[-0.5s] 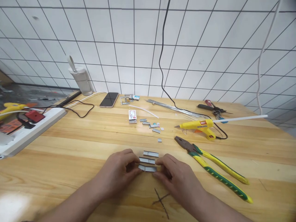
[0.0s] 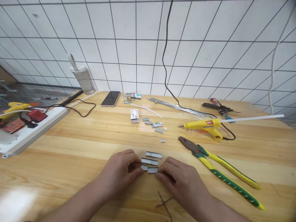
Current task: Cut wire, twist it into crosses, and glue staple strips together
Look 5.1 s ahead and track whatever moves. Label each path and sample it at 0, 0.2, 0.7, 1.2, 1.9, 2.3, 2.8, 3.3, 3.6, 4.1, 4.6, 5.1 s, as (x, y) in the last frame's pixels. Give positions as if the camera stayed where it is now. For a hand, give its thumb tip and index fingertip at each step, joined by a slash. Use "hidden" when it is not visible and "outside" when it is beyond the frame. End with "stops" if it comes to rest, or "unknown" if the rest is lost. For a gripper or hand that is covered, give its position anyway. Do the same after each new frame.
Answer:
longer silver staple strip segment: (153, 170) (151, 168) (151, 168) (152, 169) (152, 169) (152, 169) (152, 171) (165, 176) (169, 174) (176, 168) (182, 161) (179, 161)
shorter silver staple strip segment: (144, 168) (143, 166) (143, 166) (143, 166) (143, 167) (143, 167) (145, 171) (151, 178) (159, 176) (170, 167) (160, 159) (164, 163)
left hand: (140, 168)/(140, 171) (138, 167)/(138, 170) (138, 167)/(139, 168) (139, 168)/(137, 171) (139, 167)/(137, 172) (140, 168)/(136, 172) (142, 172)/(142, 181) (149, 178)/(147, 186) (158, 177)/(155, 183) (167, 167)/(165, 174) (156, 161)/(157, 165) (162, 165)/(164, 164)
right hand: (161, 170)/(161, 176) (159, 170)/(159, 176) (159, 170)/(159, 175) (163, 170)/(164, 178) (161, 170)/(159, 175) (161, 170)/(159, 175) (161, 172)/(160, 179) (175, 176)/(178, 186) (177, 173)/(182, 182) (185, 169)/(182, 171) (190, 167)/(185, 166) (185, 163)/(183, 164)

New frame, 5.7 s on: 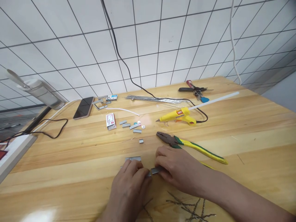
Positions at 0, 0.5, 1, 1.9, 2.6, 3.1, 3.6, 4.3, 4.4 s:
yellow hot glue gun: (178, 115) (178, 115) (178, 115) (177, 116) (198, 143) (189, 158) (185, 166) stops
left hand: (147, 174)/(149, 176) (148, 173)/(148, 177) (148, 173)/(150, 175) (147, 173)/(150, 178) (146, 176)/(147, 180) stops
right hand: (162, 169)/(161, 171) (160, 170)/(161, 173) (162, 171)/(161, 174) (180, 125)/(181, 122) (202, 163)/(194, 159) (192, 170)/(179, 158) (192, 178)/(176, 157) (193, 179)/(178, 163) (193, 179)/(177, 160)

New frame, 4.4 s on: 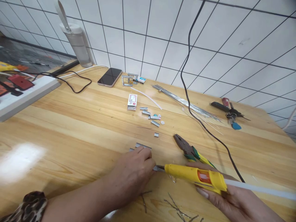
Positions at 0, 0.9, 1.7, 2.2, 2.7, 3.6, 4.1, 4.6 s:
yellow hot glue gun: (198, 176) (199, 176) (198, 177) (199, 179) (200, 179) (206, 177) (244, 149) (218, 132)
right hand: (200, 192)/(186, 167) (199, 191)/(189, 166) (200, 194)/(187, 176) (201, 196)/(188, 171) (201, 196)/(188, 176) (204, 196)/(195, 183) (227, 156)/(223, 152) (209, 135)/(208, 133)

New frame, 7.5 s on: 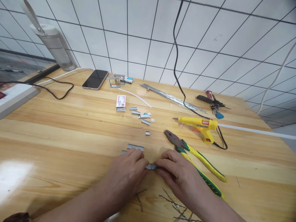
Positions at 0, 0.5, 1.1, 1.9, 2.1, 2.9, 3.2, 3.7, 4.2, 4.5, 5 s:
longer silver staple strip segment: (154, 166) (153, 167) (155, 167) (157, 167) (157, 167) (160, 155) (150, 144) (148, 141) (144, 141) (141, 141) (140, 140)
shorter silver staple strip segment: (148, 166) (149, 167) (149, 167) (149, 168) (149, 168) (152, 153) (144, 142) (140, 140) (138, 139) (136, 140) (135, 139)
left hand: (146, 167)/(145, 172) (145, 167)/(144, 175) (146, 167)/(146, 173) (129, 149)/(131, 145) (126, 150)/(129, 146) (124, 151)/(128, 147) (124, 151)/(128, 147) (130, 139)/(133, 137) (134, 139)/(137, 140) (132, 139)/(135, 142) (132, 139)/(134, 143)
right hand: (160, 167)/(154, 169) (158, 166)/(154, 172) (159, 168)/(153, 168) (159, 171)/(153, 166) (159, 170)/(152, 164) (167, 158)/(162, 157) (156, 146)/(154, 146) (152, 144)/(149, 141) (149, 142)/(146, 142) (146, 141)/(143, 143) (145, 141)/(141, 143)

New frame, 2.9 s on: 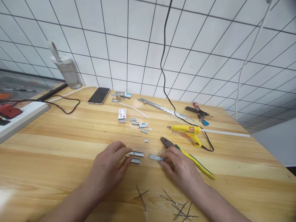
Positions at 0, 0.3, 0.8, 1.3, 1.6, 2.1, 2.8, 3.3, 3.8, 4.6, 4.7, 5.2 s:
longer silver staple strip segment: (159, 158) (149, 149) (148, 147) (144, 147) (142, 147) stops
shorter silver staple strip segment: (152, 157) (144, 148) (141, 146) (139, 146) (138, 146) (137, 146) (134, 146) stops
tiny silver staple block: (146, 141) (146, 141) (146, 141) (146, 141) (146, 141) (146, 141) (146, 141) (145, 140) (143, 133) stops
left hand: (129, 155)/(132, 152) (129, 155)/(131, 152) (133, 145)/(135, 144) (136, 146)/(139, 146) (134, 146)/(137, 148) (134, 145)/(136, 149) (128, 138)/(130, 140) (124, 138)/(123, 143) (121, 141)/(121, 146) (126, 148)/(126, 151) (126, 149)/(126, 152) (129, 152)/(128, 157)
right hand: (165, 161)/(160, 160) (155, 151)/(153, 151) (151, 150)/(148, 147) (149, 148)/(146, 148) (146, 148)/(143, 149) (146, 147)/(142, 149) (155, 148)/(151, 153) (154, 144)/(148, 146) (153, 136)/(148, 135) (140, 183)/(140, 183) (134, 207)/(134, 197) unknown

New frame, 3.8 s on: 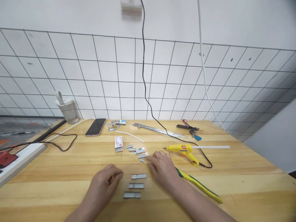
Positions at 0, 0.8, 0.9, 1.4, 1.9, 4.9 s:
left hand: (120, 173)/(121, 180) (125, 181)/(126, 185) (126, 183)/(126, 186) (129, 186)/(129, 192) (123, 179)/(125, 185) (124, 181)/(126, 188)
right hand: (152, 162)/(147, 162) outside outside unknown

